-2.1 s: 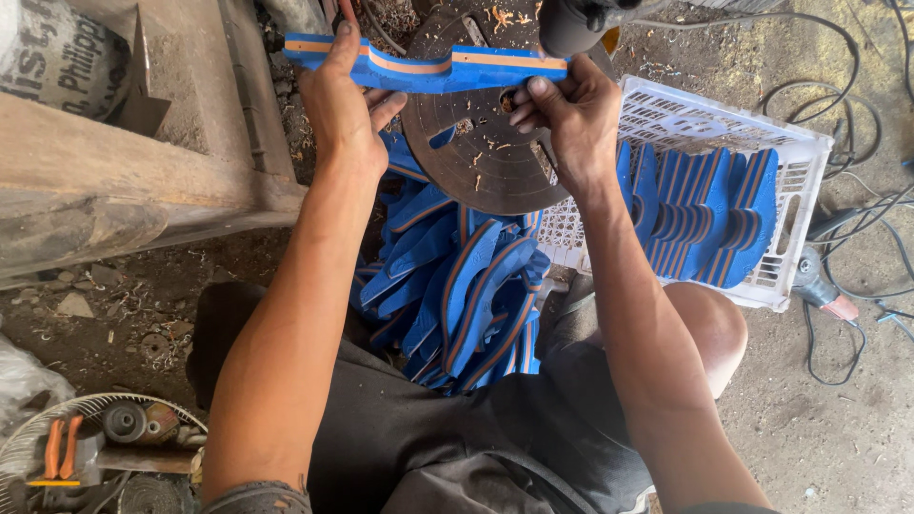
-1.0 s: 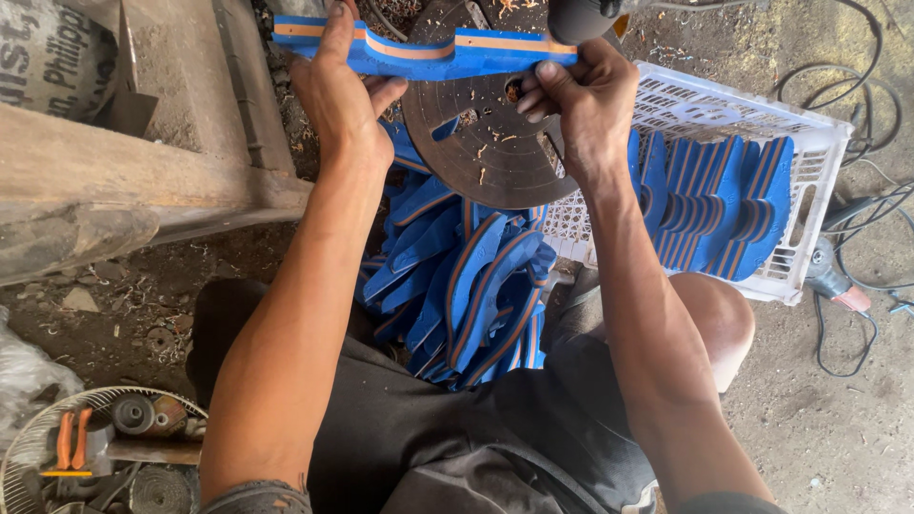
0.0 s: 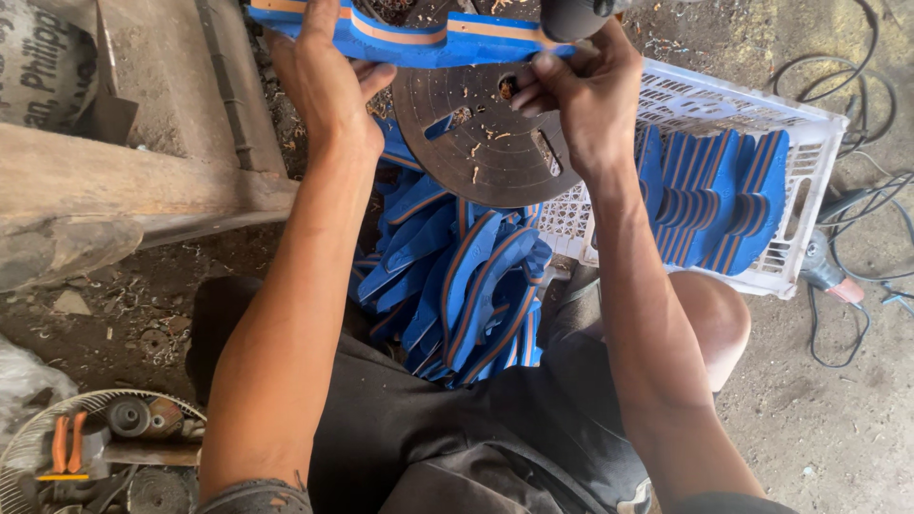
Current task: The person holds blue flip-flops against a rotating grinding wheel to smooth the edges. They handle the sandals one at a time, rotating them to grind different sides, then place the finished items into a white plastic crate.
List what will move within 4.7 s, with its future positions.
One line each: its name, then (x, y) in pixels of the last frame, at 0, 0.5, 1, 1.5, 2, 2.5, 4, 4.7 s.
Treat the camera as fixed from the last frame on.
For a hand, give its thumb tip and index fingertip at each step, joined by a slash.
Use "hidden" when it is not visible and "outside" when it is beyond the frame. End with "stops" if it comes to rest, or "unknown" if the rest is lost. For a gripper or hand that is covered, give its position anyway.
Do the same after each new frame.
blue foam sandal piece with orange stripe: (414, 41) (404, 69) (485, 246) (465, 277) (478, 272) stops
blue foam sandal piece with orange stripe: (634, 169) (634, 169) (634, 169) (631, 182) (719, 194) (557, 146) (465, 46) (461, 43)
left hand: outside/(308, 3) (320, 12)/(321, 17) (506, 241)/(477, 192) (495, 282)/(483, 233) (541, 222)/(522, 206) (477, 49)/(493, 84) outside/(422, 18) outside/(419, 11)
right hand: (541, 57)/(545, 28) (514, 105)/(518, 72) (657, 176)/(657, 181) (598, 232)/(617, 202) (717, 189)/(705, 169) (625, 164)/(619, 142) (560, 51)/(566, 26) (559, 56)/(568, 30)

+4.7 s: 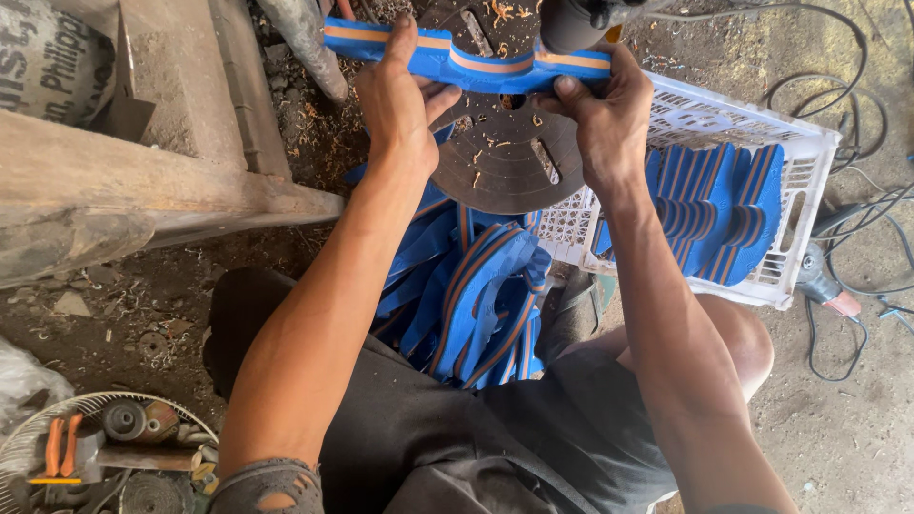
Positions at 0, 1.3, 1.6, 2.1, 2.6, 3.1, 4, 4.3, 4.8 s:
blue foam sandal piece with orange stripe: (468, 67) (461, 62) (434, 61) (420, 56) (415, 55) (414, 56) (410, 46) (412, 45) (399, 57)
left hand: (401, 21)/(426, 33) (398, 8)/(424, 28) (386, 16)/(402, 27) (360, 12)/(381, 22) (357, 18)/(376, 19) (356, 18)/(364, 13) outside/(371, 9) outside/(358, 6) (351, 19)/(326, 15)
right hand: (559, 77)/(568, 53) (552, 81)/(561, 48) (537, 75)/(536, 48) (524, 66)/(522, 53) (525, 66)/(524, 55) (527, 66)/(527, 61) (531, 57)/(530, 54) (527, 63)/(531, 52) (503, 93)/(507, 74)

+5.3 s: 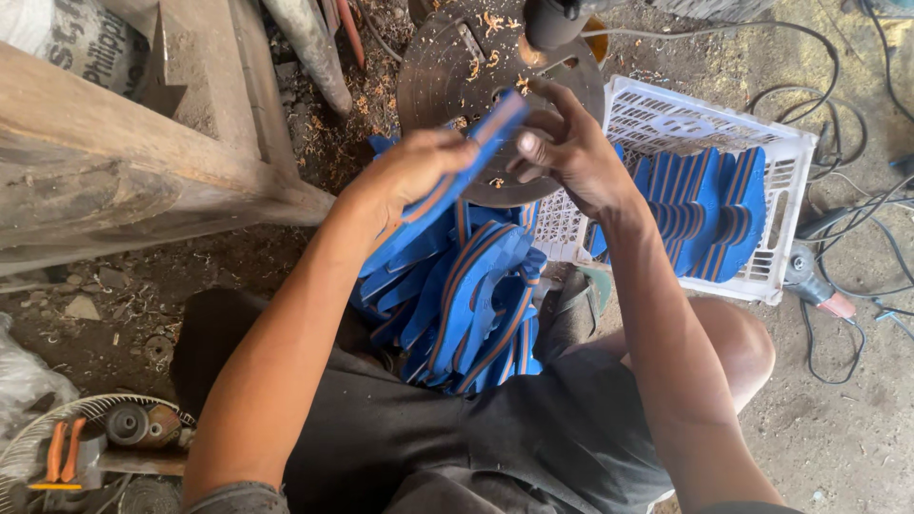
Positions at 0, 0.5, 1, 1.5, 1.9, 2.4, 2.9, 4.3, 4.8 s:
blue foam sandal piece with orange stripe: (440, 188) (485, 105) (488, 78) (494, 73) (496, 71) (494, 71) (493, 70) (493, 68) (439, 73)
left hand: (477, 151)/(482, 151) (396, 54)/(393, 70) (409, 46)/(406, 44) (416, 45)/(419, 43) (417, 42)/(420, 38) (416, 42)/(417, 36) (414, 38)/(415, 34) (415, 30)/(415, 30) (369, 33)/(358, 34)
right hand: (524, 145)/(531, 90) (574, 90)/(579, 76) (555, 74)/(579, 62) (565, 69)/(590, 54) (567, 66)/(592, 53) (566, 65)/(590, 55) (565, 64)/(592, 59) (568, 69)/(594, 56) (530, 78)/(536, 56)

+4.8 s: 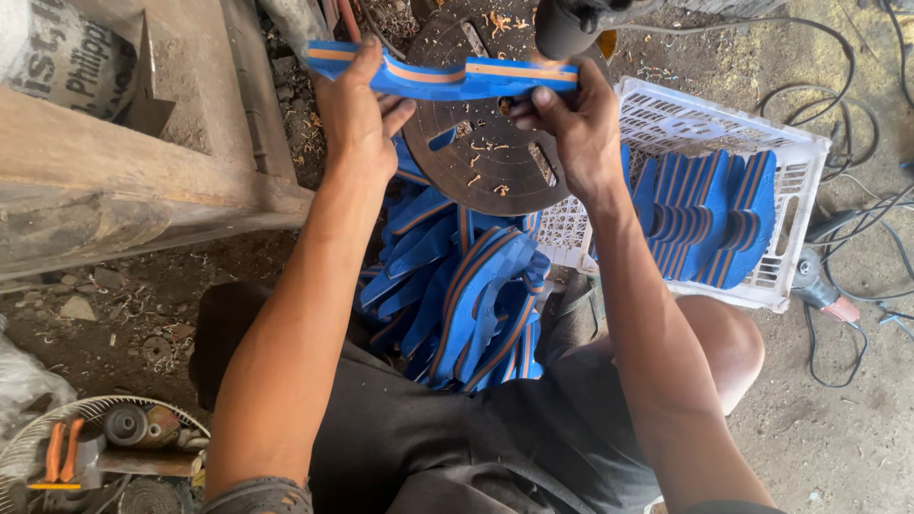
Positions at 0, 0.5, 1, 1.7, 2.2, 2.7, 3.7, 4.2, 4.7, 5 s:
blue foam sandal piece with orange stripe: (443, 80) (430, 78) (427, 76) (426, 76) (425, 74) (425, 70) (400, 136) (500, 255) (486, 274) (485, 299)
blue foam sandal piece with orange stripe: (604, 242) (604, 242) (604, 242) (604, 242) (604, 242) (604, 242) (604, 242) (604, 242) (617, 194) (614, 196)
left hand: (372, 39)/(359, 37) (351, 41)/(317, 37) (348, 40)/(318, 42) (346, 38)/(307, 42) (342, 32)/(299, 32) (340, 26)/(308, 20) (345, 63)/(283, 48) (514, 285)/(492, 216) (492, 292)/(446, 234) (484, 308)/(460, 275)
right hand: (537, 88)/(544, 64) (527, 82)/(530, 68) (526, 80)/(527, 68) (530, 78)/(532, 77) (531, 76)/(533, 75) (530, 74)/(532, 70) (534, 152)/(519, 162) (633, 216)/(626, 211) (580, 247)/(584, 208) (578, 243)/(592, 204)

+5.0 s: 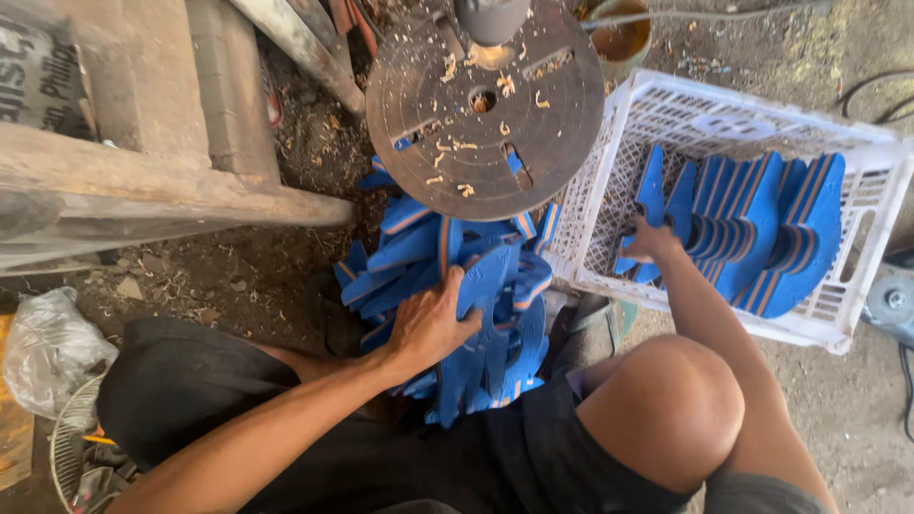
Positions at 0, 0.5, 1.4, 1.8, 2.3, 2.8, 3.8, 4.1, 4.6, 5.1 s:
blue foam sandal piece with orange stripe: (478, 307) (478, 325) (453, 316) stops
blue foam sandal piece with orange stripe: (647, 203) (656, 204) (433, 153) (318, 159) (316, 78) (310, 49) (311, 49) (308, 48) (308, 38) (310, 30)
left hand: (477, 316)/(457, 280) (486, 309)/(462, 262) (490, 124)/(503, 87) (414, 61)/(415, 75) (371, 34)/(405, 47) (373, 30)/(402, 45) (368, 28)/(401, 38) (363, 29)/(396, 37) (359, 23)/(391, 27) (355, 17)/(384, 19)
right hand: (605, 253)/(626, 211) (613, 207)/(627, 208) (671, 150)/(678, 95) (531, 170)/(543, 138) (529, 89)/(548, 65) (525, 79)/(542, 49) (526, 72)/(542, 38) (529, 73)/(542, 40) (533, 72)/(546, 38) (535, 69)/(551, 35)

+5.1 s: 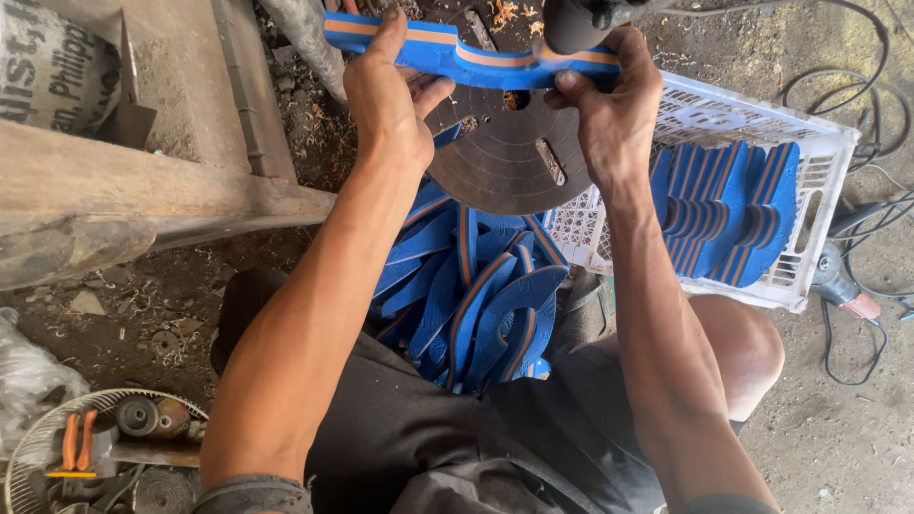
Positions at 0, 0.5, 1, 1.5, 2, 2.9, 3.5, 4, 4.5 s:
blue foam sandal piece with orange stripe: (473, 61) (471, 60) (447, 72) (426, 66) (425, 65) (422, 59) (420, 56) (424, 57) (386, 123)
left hand: (389, 15)/(408, 16) (391, 16)/(415, 27) (392, 28)/(403, 33) (363, 28)/(381, 29) (361, 28)/(374, 27) (356, 19)/(383, 23) (353, 15)/(382, 20) (361, 15)/(387, 28) (374, 35)/(388, 41)
right hand: (566, 73)/(582, 42) (567, 73)/(583, 39) (538, 87)/(552, 57) (535, 71)/(532, 55) (537, 74)/(535, 54) (542, 67)/(538, 57) (543, 65)/(541, 45) (537, 72)/(537, 62) (512, 186)/(504, 146)

